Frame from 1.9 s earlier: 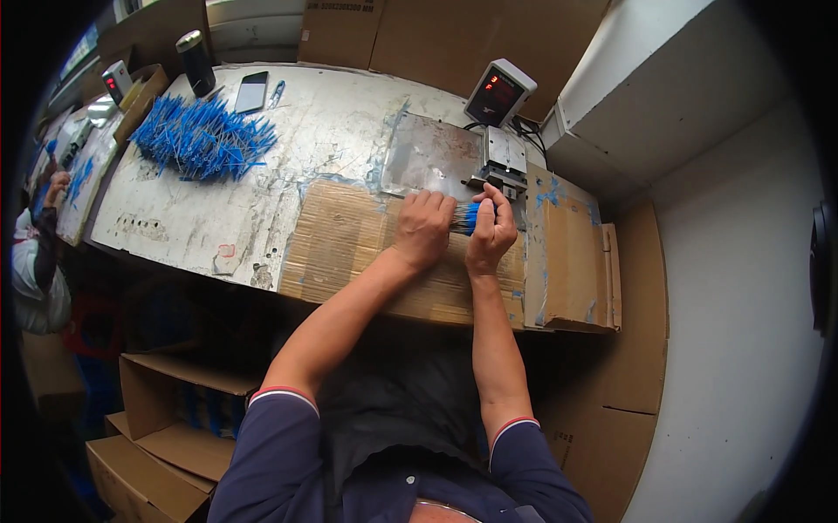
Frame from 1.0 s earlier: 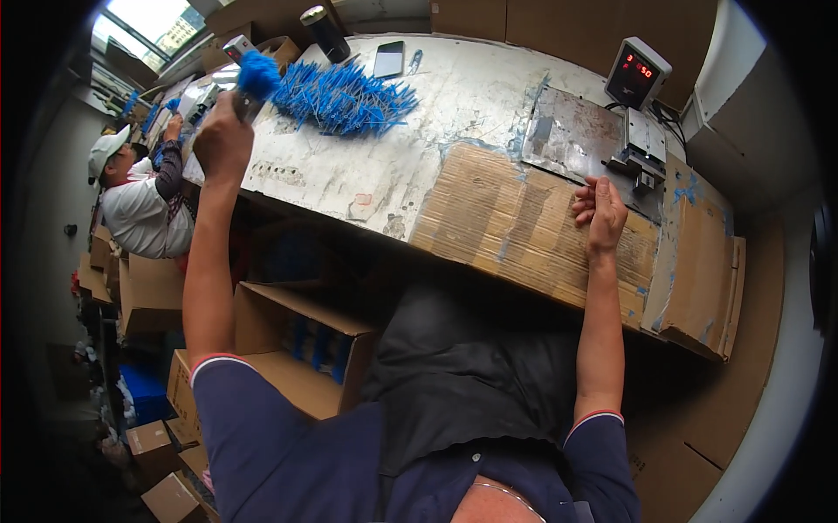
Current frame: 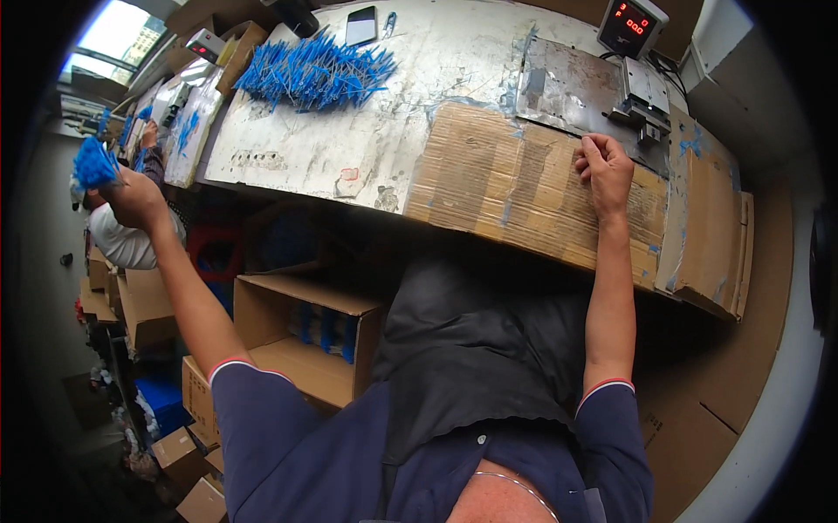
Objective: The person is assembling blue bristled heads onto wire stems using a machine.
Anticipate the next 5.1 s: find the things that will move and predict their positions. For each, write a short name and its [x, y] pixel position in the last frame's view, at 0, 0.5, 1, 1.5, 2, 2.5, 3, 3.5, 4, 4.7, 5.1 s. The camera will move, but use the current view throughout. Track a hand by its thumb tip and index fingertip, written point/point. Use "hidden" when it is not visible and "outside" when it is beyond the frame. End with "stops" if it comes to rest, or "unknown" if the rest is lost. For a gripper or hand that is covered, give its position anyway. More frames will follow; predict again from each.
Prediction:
bundle of blue-tipped wire stems: [101, 171] [282, 193] [423, 207] [425, 202] [167, 212] [177, 199] [238, 177] [271, 197] [422, 195] [547, 89] [556, 101]
left hand: [120, 161]/[118, 171] [301, 208]/[299, 219] [440, 241]/[442, 255] [435, 229]/[414, 210] [182, 198]/[178, 204] [188, 187]/[189, 192] [233, 200]/[229, 199] [265, 217]/[261, 216] [449, 231]/[445, 242] [498, 100]/[508, 107] [533, 76]/[534, 68]
right hand: [586, 138]/[582, 138] [563, 141]/[560, 141] [424, 203]/[402, 168] [407, 198]/[421, 168] [502, 138]/[505, 133] [505, 141]/[505, 137] [511, 145]/[509, 141] [511, 142]/[510, 138] [434, 215]/[426, 202] [530, 88]/[529, 86] [540, 98]/[540, 88]

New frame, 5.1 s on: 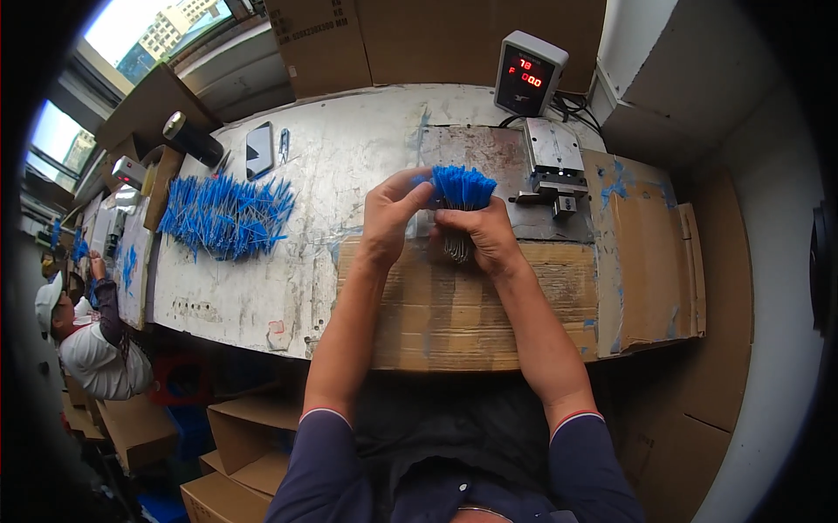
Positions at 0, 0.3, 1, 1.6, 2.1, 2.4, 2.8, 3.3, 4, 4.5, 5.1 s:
left hand: [430, 187]/[431, 173] [437, 195]/[442, 186] [430, 187]/[434, 185] [441, 192]/[441, 192] [437, 189]/[441, 187] [436, 184]/[436, 184] [438, 188]/[433, 182] [443, 195]/[443, 188] [438, 189]/[436, 182] [440, 191]/[437, 183] [437, 189]/[437, 175]
right hand: [441, 212]/[440, 197] [447, 210]/[447, 193] [454, 205]/[455, 193] [451, 204]/[449, 194] [454, 205]/[449, 191] [457, 203]/[453, 188] [455, 203]/[455, 187] [450, 206]/[451, 188] stops

